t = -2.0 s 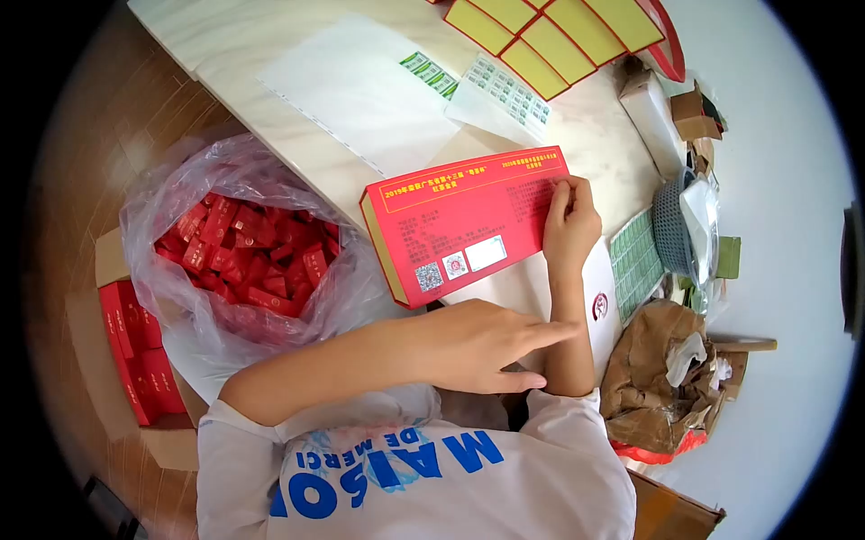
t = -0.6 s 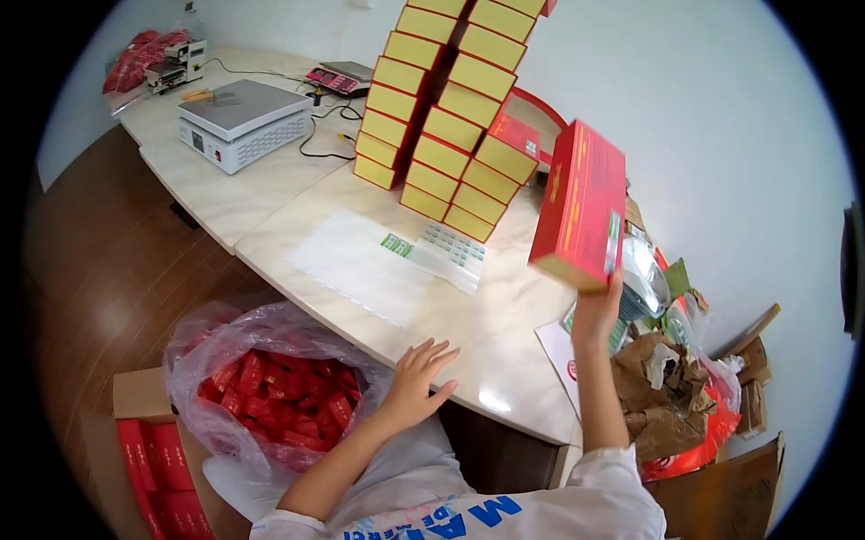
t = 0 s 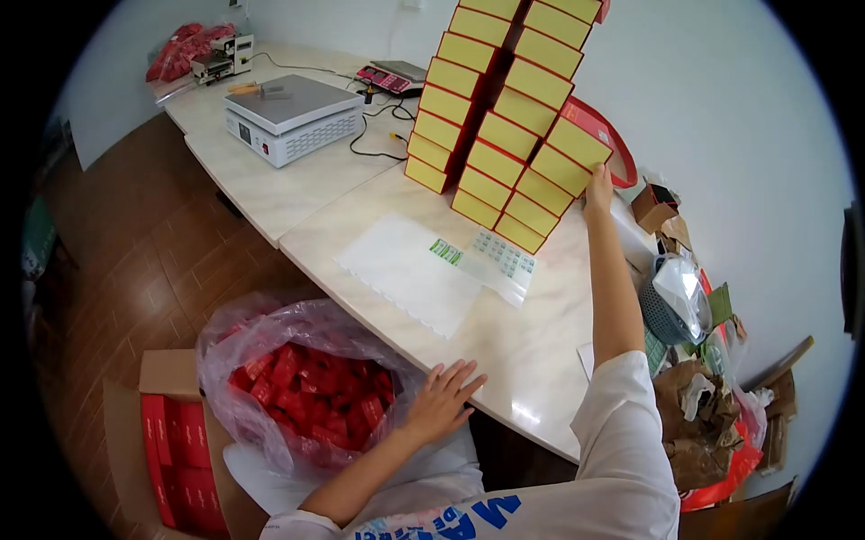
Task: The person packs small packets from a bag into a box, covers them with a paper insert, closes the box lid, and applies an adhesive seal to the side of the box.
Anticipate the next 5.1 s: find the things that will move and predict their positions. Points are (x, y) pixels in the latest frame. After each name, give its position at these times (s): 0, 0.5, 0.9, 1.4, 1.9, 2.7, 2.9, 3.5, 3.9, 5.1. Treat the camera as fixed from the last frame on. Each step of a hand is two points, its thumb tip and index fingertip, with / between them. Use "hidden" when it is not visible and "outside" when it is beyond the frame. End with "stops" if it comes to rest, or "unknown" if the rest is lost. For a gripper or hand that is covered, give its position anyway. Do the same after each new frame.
red gift box with gold emblem and yellow interior: hidden (161, 432) (161, 432) (161, 432) (173, 430) (259, 377) (423, 366) (500, 373) (524, 372) (506, 340)
left hand: (472, 411)/(485, 377) (380, 411)/(387, 400) (199, 488)/(193, 484) (177, 461)/(158, 456) (195, 461)/(177, 463) (168, 411)/(196, 396) (316, 351)/(341, 350) (431, 316)/(439, 313) (451, 349)/(450, 321) (308, 388)/(317, 386)
right hand: (601, 163)/(594, 157) (394, 262)/(394, 236) (235, 364)/(218, 354) (349, 415)/(336, 408) (361, 426)/(354, 422) (425, 419)/(434, 389) (527, 387)/(545, 355) (576, 363)/(580, 359) (623, 352)/(621, 338) (445, 421)/(437, 415)

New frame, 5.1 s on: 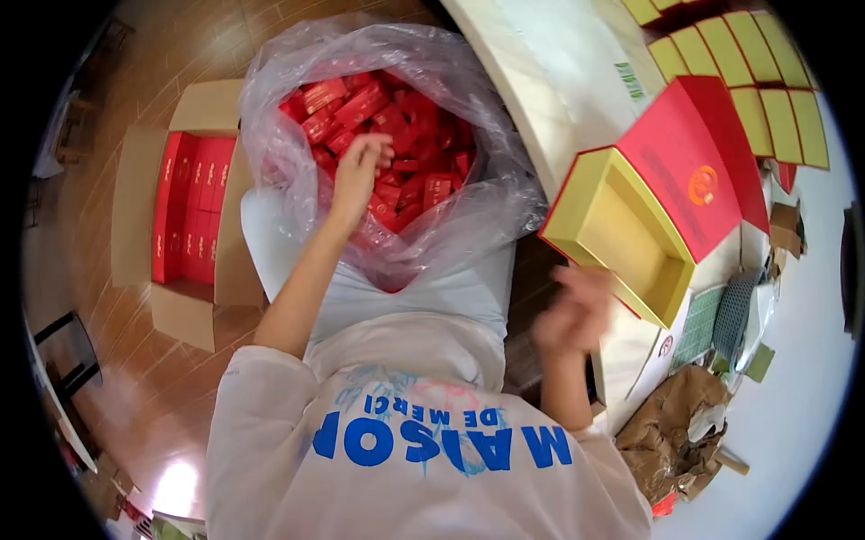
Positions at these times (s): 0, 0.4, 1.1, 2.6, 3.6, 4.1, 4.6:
bunch of red foil packets: hidden (378, 207) (388, 224) (371, 231) (393, 214) (438, 150) (689, 179)
left hand: (377, 143)/(390, 143) (378, 227)/(383, 224) (372, 178)/(382, 167) (365, 206)/(376, 204) (382, 189)/(379, 179) (448, 133)/(436, 104) (723, 201)/(716, 122)
right hand: (557, 281)/(557, 271) (380, 199)/(394, 179) (387, 211)/(384, 211) (381, 194)/(385, 184) (417, 184)/(413, 183) (554, 250)/(583, 230) (701, 243)/(693, 221)

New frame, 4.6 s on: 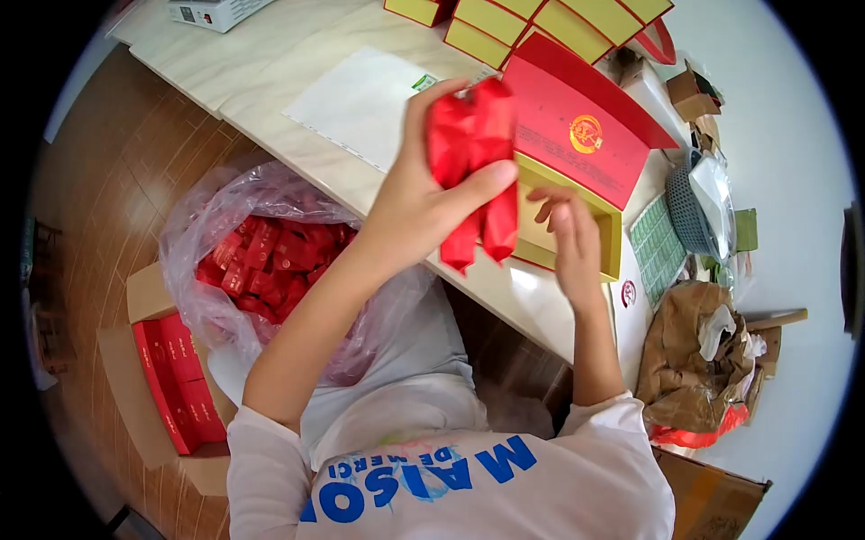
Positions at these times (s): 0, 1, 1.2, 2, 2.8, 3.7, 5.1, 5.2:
bunch of red foil packets: (474, 169) (506, 215) (504, 217) (495, 228) (473, 222) stops
left hand: (508, 168)/(463, 91) (508, 164)/(491, 161) (503, 164)/(486, 163) (495, 180)/(491, 164) (313, 347)/(309, 338) (295, 325)/(298, 321) (286, 321)/(300, 318) (281, 319)/(299, 315)
right hand: (552, 204)/(538, 187) (525, 173)/(517, 169) (520, 177)/(513, 173) (503, 190)/(507, 172) (321, 312)/(320, 304) (313, 356)/(293, 356) (319, 304)/(317, 298) (310, 301)/(310, 294)

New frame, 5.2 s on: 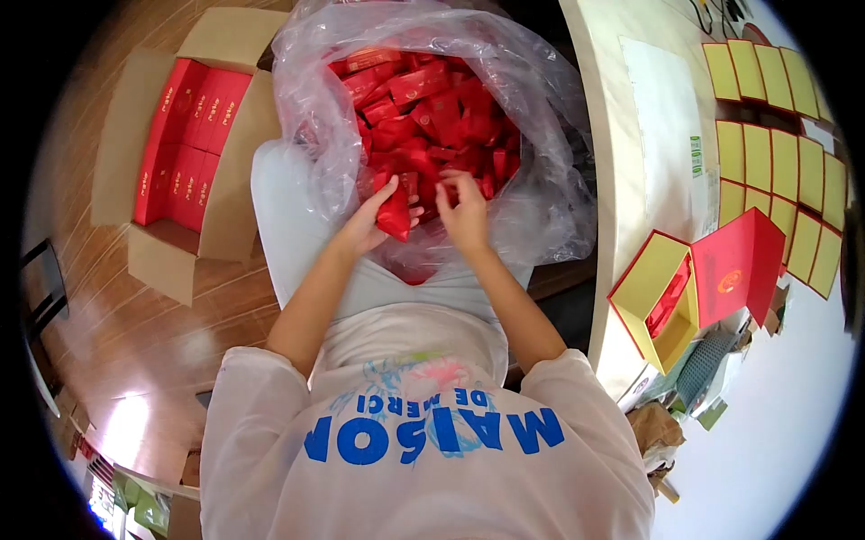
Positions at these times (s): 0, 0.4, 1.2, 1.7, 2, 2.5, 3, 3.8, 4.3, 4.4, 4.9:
bunch of red foil packets: (393, 207) (385, 191) (388, 187) (498, 237) (689, 349) (690, 344) (684, 342) (671, 321) stops
left hand: (395, 178)/(410, 186) (391, 176)/(393, 170) (397, 180)/(396, 164) (526, 273)/(504, 180) (673, 365)/(720, 275) (702, 337)/(716, 299) (705, 324)/(703, 300) (641, 339)/(653, 273) (626, 332)/(643, 279) (613, 320)/(625, 277) unknown
right hand: (444, 188)/(450, 182) (412, 218)/(416, 202) (472, 158)/(448, 148) (534, 210)/(524, 202) (700, 347)/(727, 303) (711, 333)/(710, 312) (703, 332)/(702, 310) (690, 317)/(684, 306) (696, 307)/(717, 301) (710, 326)/(731, 312) (382, 112)/(379, 90)

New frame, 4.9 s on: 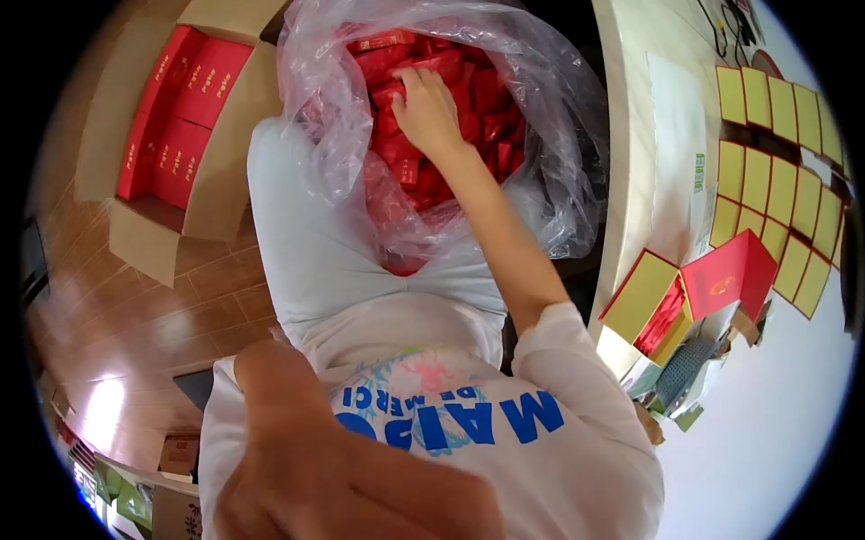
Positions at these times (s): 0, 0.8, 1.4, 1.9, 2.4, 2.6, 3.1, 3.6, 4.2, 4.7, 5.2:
bunch of red foil packets: hidden (430, 162) (452, 191) (393, 213) (397, 199) (408, 208) (399, 198) (410, 197) (402, 196) (456, 218) (686, 363)
right hand: (397, 96)/(397, 73) (421, 175)/(428, 142) (445, 181)/(450, 159) (452, 195)/(458, 154) (473, 165)/(478, 160) (426, 169)/(416, 181) (432, 165)/(451, 159) (430, 176)/(430, 167) (502, 145)/(509, 147) (511, 184)/(489, 193) (718, 378)/(729, 346)

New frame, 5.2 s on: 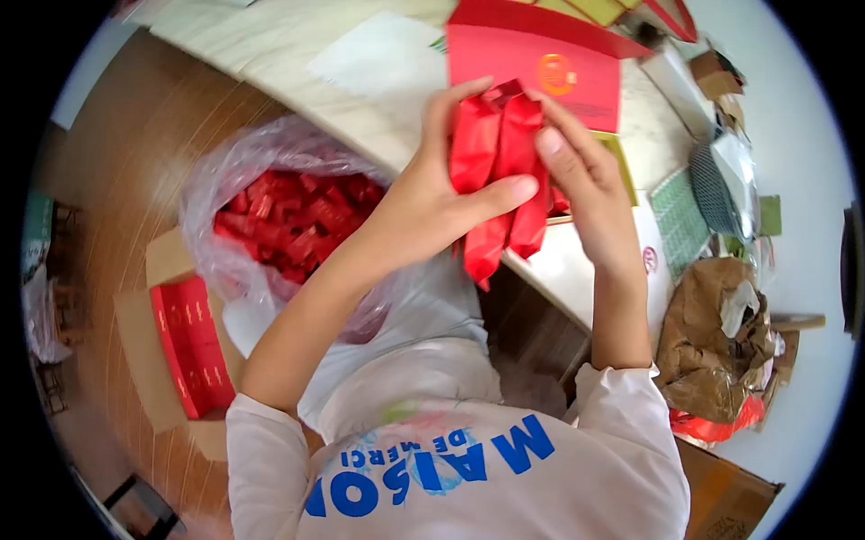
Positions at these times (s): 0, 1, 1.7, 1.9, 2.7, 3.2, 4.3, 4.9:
red gift box with gold emblem and yellow interior: (547, 146) (547, 146) (547, 146) (547, 146) (547, 146) (533, 150) (511, 162) (511, 162)
bunch of red foil packets: (500, 175) (596, 177) (597, 173) (596, 174) (580, 189) (577, 175) stops
red foil packet: hidden hidden hidden hidden hidden hidden (306, 264) (294, 284)
left hand: (531, 184)/(485, 86) (602, 136)/(588, 120) (605, 143)/(587, 128) (601, 139)/(583, 128) (585, 143)/(577, 134) (536, 108)/(528, 91) (294, 280)/(297, 272) (285, 283)/(318, 278)
right hand: (539, 132)/(522, 96) (611, 145)/(593, 127) (622, 133)/(594, 122) (610, 134)/(588, 135) (590, 147)/(593, 145) (605, 142)/(609, 159) (300, 247)/(304, 228) (304, 292)/(300, 285)

